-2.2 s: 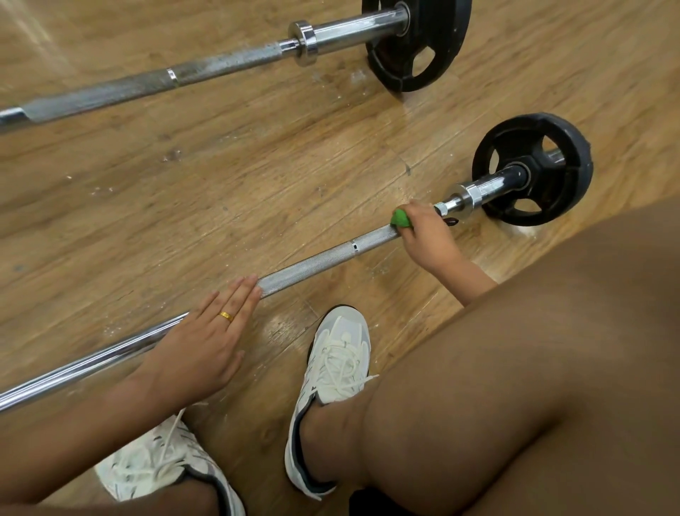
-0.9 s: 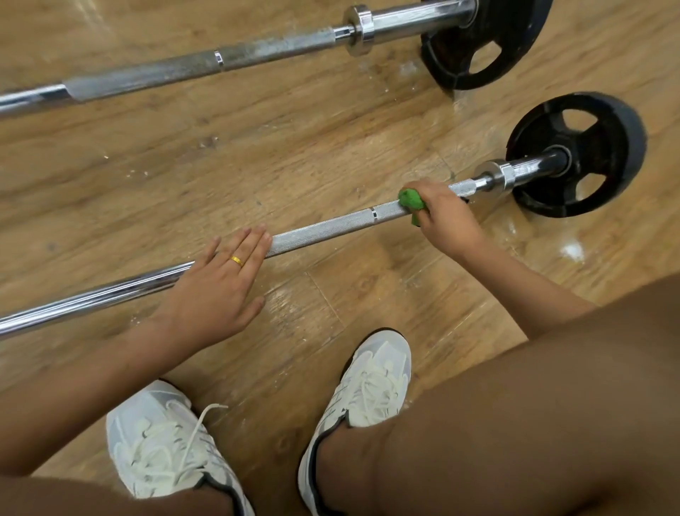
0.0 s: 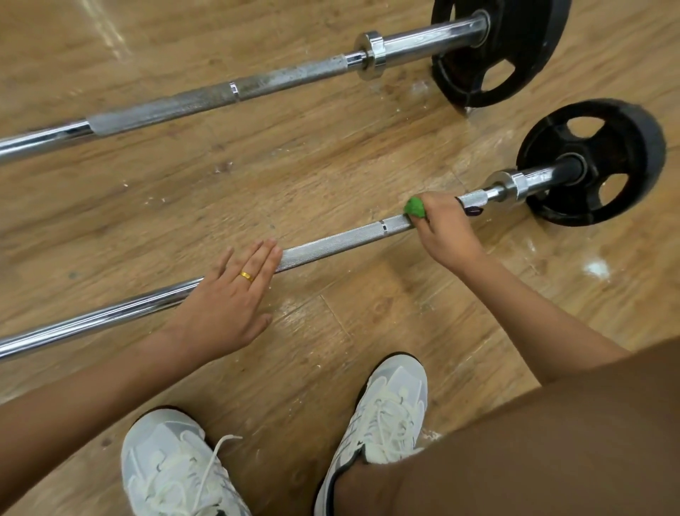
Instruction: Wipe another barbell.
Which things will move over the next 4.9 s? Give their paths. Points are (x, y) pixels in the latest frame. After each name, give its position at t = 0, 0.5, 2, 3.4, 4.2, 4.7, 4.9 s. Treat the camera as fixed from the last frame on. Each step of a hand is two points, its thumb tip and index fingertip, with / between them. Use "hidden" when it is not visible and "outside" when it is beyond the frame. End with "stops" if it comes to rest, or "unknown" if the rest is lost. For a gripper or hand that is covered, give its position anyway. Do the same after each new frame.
green and black cleaning cloth: (418, 207) (389, 210) (396, 251) (398, 210) (398, 235) (408, 244) (401, 250)
chrome barbell with small black plates: (340, 241) (336, 229) (341, 270) (337, 241) (343, 260) (349, 274) (349, 279)
left hand: (266, 315)/(270, 250) (258, 298)/(264, 236) (292, 350)/(284, 275) (279, 314)/(272, 239) (286, 344)/(281, 262) (290, 360)/(287, 279) (302, 364)/(288, 284)
right hand: (412, 215)/(410, 218) (389, 219)/(384, 221) (396, 259)/(387, 242) (398, 207)/(394, 218) (392, 239)/(389, 240) (405, 246)/(400, 242) (398, 254)/(394, 252)

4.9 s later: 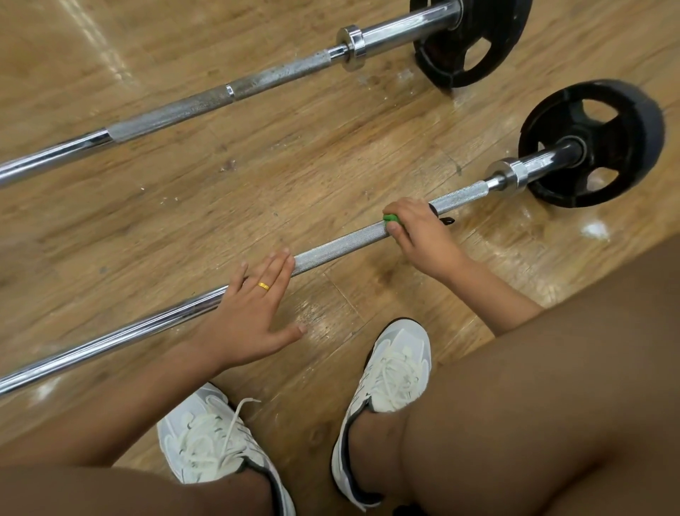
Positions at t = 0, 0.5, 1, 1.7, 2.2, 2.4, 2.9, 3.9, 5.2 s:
green and black cleaning cloth: (393, 219) (390, 235) (401, 250) (419, 258) (429, 257) (411, 268) (419, 254) (399, 205) (345, 201)
chrome barbell with small black plates: (344, 245) (346, 261) (350, 278) (354, 292) (359, 298) (358, 301) (356, 292) (329, 236) (308, 217)
left hand: (307, 323)/(291, 254) (309, 334)/(292, 266) (308, 373)/(289, 303) (293, 389)/(277, 315) (294, 406)/(281, 326) (287, 405)/(280, 329) (277, 389)/(273, 317) (252, 328)/(248, 263) (230, 310)/(224, 242)
right hand: (390, 222)/(387, 222) (386, 239)/(385, 239) (398, 253)/(395, 248) (417, 258)/(415, 250) (429, 257)/(424, 260) (408, 271)/(406, 270) (418, 254)/(414, 256) (393, 208)/(392, 205) (347, 209)/(343, 206)

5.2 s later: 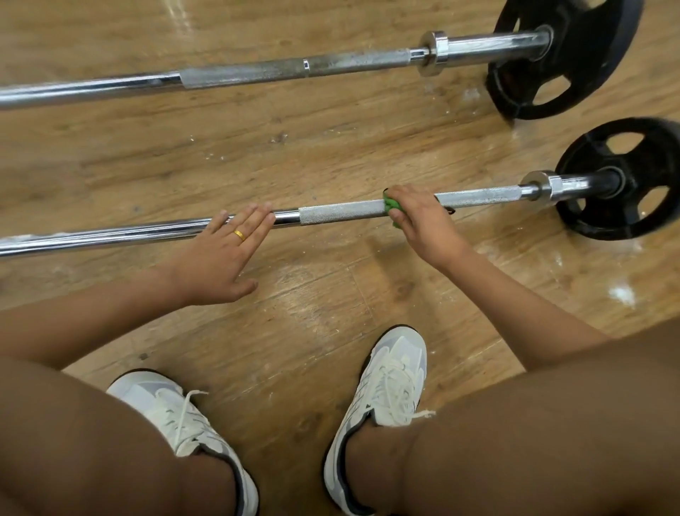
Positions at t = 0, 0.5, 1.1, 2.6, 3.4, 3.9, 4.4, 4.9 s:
green and black cleaning cloth: (393, 204) (395, 201) (388, 192) (392, 220) (390, 244) (409, 255) (401, 272) (392, 287)
chrome barbell with small black plates: (354, 211) (353, 206) (353, 200) (356, 224) (358, 248) (362, 264) (365, 281) (365, 295)
left hand: (255, 281)/(267, 214) (253, 274)/(266, 211) (261, 270)/(267, 204) (280, 285)/(270, 220) (280, 323)/(272, 253) (279, 341)/(277, 270) (277, 360)/(279, 284) (273, 384)/(280, 306)
right hand: (393, 212)/(389, 209) (395, 206)/(388, 195) (384, 194)/(383, 193) (389, 219)/(386, 215) (391, 245)/(388, 233) (411, 259)/(407, 245) (400, 275)/(396, 262) (393, 293)/(389, 277)

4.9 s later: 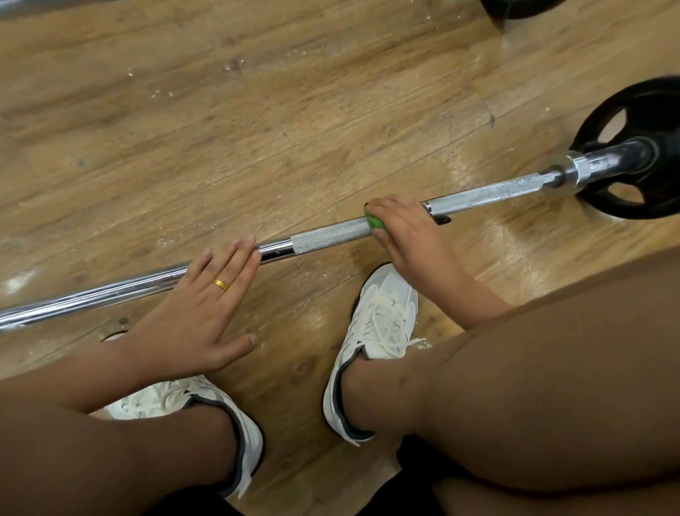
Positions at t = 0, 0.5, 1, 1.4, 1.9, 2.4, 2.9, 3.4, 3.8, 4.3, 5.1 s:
green and black cleaning cloth: (376, 221) (374, 224) (388, 197) (362, 173) (338, 148) (316, 130) (284, 119) (301, 124) (305, 131) (294, 152) (281, 190)
chrome barbell with small black plates: (346, 231) (347, 233) (344, 209) (334, 184) (317, 157) (295, 137) (269, 127) (279, 129) (281, 136) (277, 154) (266, 195)
left hand: (260, 332)/(256, 251) (246, 319)/(254, 257) (237, 290)/(246, 227) (240, 261)/(237, 199) (241, 229)/(228, 166) (236, 216)/(210, 147) (227, 204)/(206, 133) (225, 210)/(206, 135) (230, 217)/(209, 145) (236, 240)/(213, 165) (242, 275)/(216, 203)
right hand: (377, 227)/(372, 210) (375, 231)/(368, 216) (386, 195)/(382, 187) (363, 174)/(359, 167) (338, 154)/(335, 152) (312, 136)/(313, 133) (284, 125)/(283, 120) (299, 124)/(299, 118) (302, 134)/(299, 126) (293, 160)/(289, 146) (284, 197)/(277, 181)

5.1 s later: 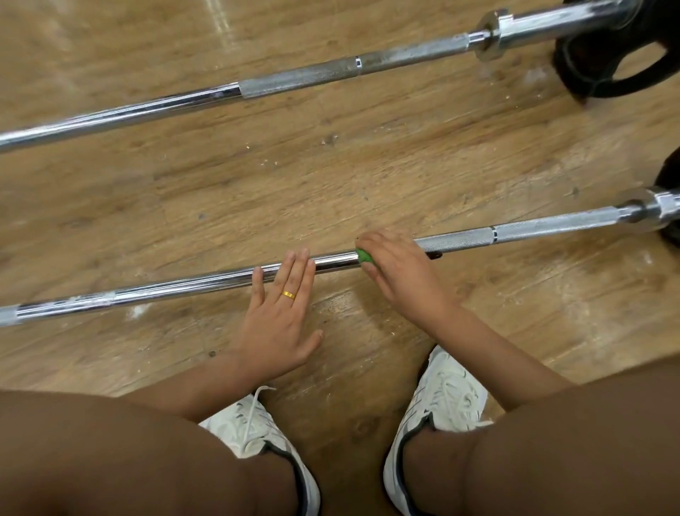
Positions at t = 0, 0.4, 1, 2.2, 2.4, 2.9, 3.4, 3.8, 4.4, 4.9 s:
green and black cleaning cloth: (365, 255) (379, 253) (407, 251) (393, 228) (397, 221) (395, 204) (394, 199) (402, 200) (398, 211) (384, 232)
chrome barbell with small black plates: (352, 259) (358, 260) (434, 236) (420, 216) (420, 211) (416, 194) (416, 192) (421, 190) (419, 201) (415, 217)
left hand: (322, 330)/(308, 263) (317, 334)/(310, 258) (389, 269)/(399, 224) (343, 250)/(378, 216) (349, 241)/(380, 214) (362, 215)/(384, 181) (358, 200)/(385, 182) (370, 199)/(399, 175) (363, 211)/(391, 184) (346, 244)/(375, 218)
right hand: (368, 262)/(362, 246) (377, 264)/(376, 231) (430, 268)/(447, 215) (429, 245)/(434, 190) (425, 239)/(432, 183) (420, 219)/(426, 164) (420, 216)/(426, 163) (421, 219)/(425, 165) (425, 230)/(429, 176) (427, 224)/(433, 190)

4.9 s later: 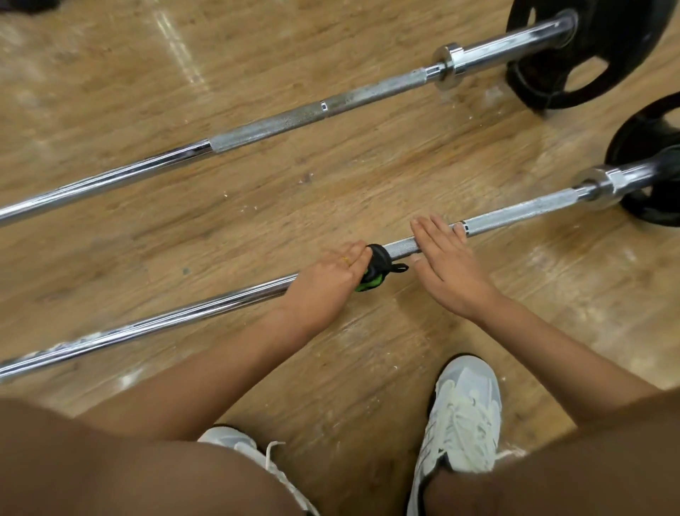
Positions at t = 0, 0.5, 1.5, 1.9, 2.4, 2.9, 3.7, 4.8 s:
green and black cleaning cloth: (373, 266) (370, 282) (386, 301) (395, 306) (386, 333) (402, 341) (369, 323) (338, 242)
chrome barbell with small black plates: (402, 248) (403, 265) (417, 285) (422, 289) (423, 311) (434, 328) (412, 300) (378, 224)
left hand: (337, 283)/(362, 253) (324, 312)/(356, 278) (333, 326)/(375, 294) (349, 321)/(385, 293) (338, 351)/(377, 318) (359, 375)/(398, 342) (323, 335)/(357, 311) (315, 265)/(318, 229)
right hand: (414, 254)/(416, 218) (421, 272)/(425, 237) (437, 298)/(440, 261) (441, 307)/(441, 270) (451, 331)/(452, 290) (459, 352)/(461, 310) (442, 316)/(444, 276) (403, 226)/(402, 196)

